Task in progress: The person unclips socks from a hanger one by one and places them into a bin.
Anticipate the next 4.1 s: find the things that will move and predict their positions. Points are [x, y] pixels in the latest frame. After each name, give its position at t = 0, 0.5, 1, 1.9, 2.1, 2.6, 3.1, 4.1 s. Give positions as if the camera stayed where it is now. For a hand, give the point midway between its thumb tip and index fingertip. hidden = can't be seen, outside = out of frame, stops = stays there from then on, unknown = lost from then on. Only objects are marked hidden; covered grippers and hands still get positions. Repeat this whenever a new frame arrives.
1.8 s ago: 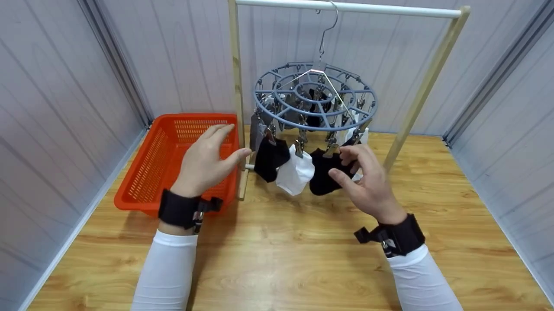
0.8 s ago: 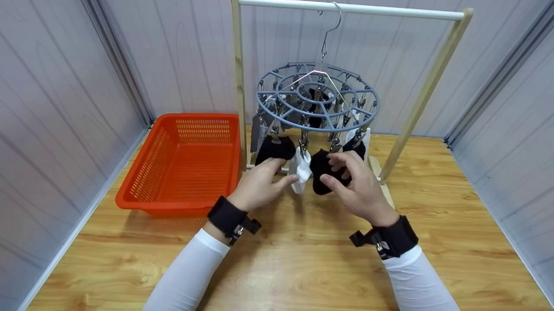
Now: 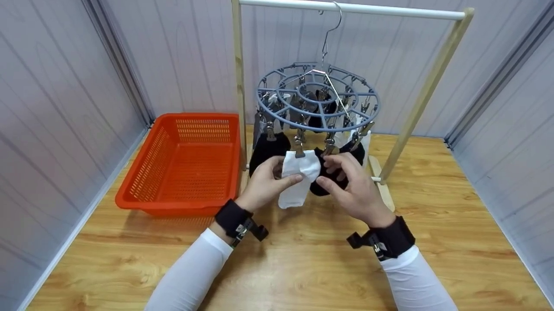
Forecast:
white sock: [298, 177] [296, 178] [295, 180] [296, 188] [299, 192] [305, 193] [304, 191] [297, 191]
left hand: [294, 167] [299, 170] [299, 172] [302, 179] [306, 183] [310, 186] [306, 183] [300, 183]
right hand: [319, 167] [314, 165] [306, 159] [305, 149] [306, 147] [311, 145] [316, 144] [320, 146]

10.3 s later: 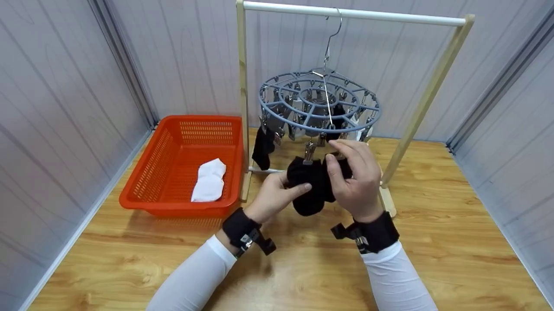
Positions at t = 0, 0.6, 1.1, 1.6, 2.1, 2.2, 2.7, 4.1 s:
black sock: [306, 185] [309, 188] [309, 189] [302, 186] [301, 188] [302, 189] [300, 192] [264, 186]
left hand: [307, 181] [311, 186] [311, 186] [301, 183] [299, 185] [300, 186] [297, 188] [262, 174]
right hand: [327, 146] [317, 146] [315, 146] [322, 147] [323, 148] [323, 148] [325, 148] [346, 141]

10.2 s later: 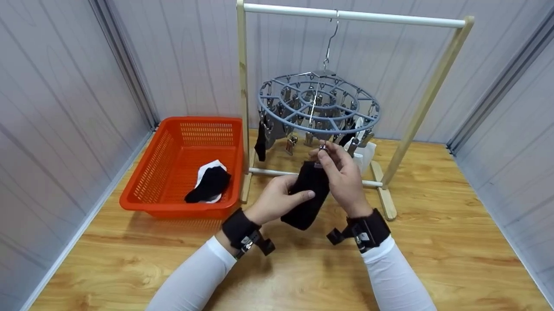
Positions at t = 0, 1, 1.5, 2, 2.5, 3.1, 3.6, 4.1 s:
black sock: [307, 195] [309, 197] [309, 197] [308, 199] [300, 206] [298, 205] [292, 200] [277, 186]
left hand: [311, 188] [312, 191] [313, 192] [312, 194] [307, 197] [305, 194] [301, 190] [284, 175]
right hand: [317, 145] [318, 146] [319, 148] [317, 150] [320, 149] [319, 148] [327, 145] [339, 138]

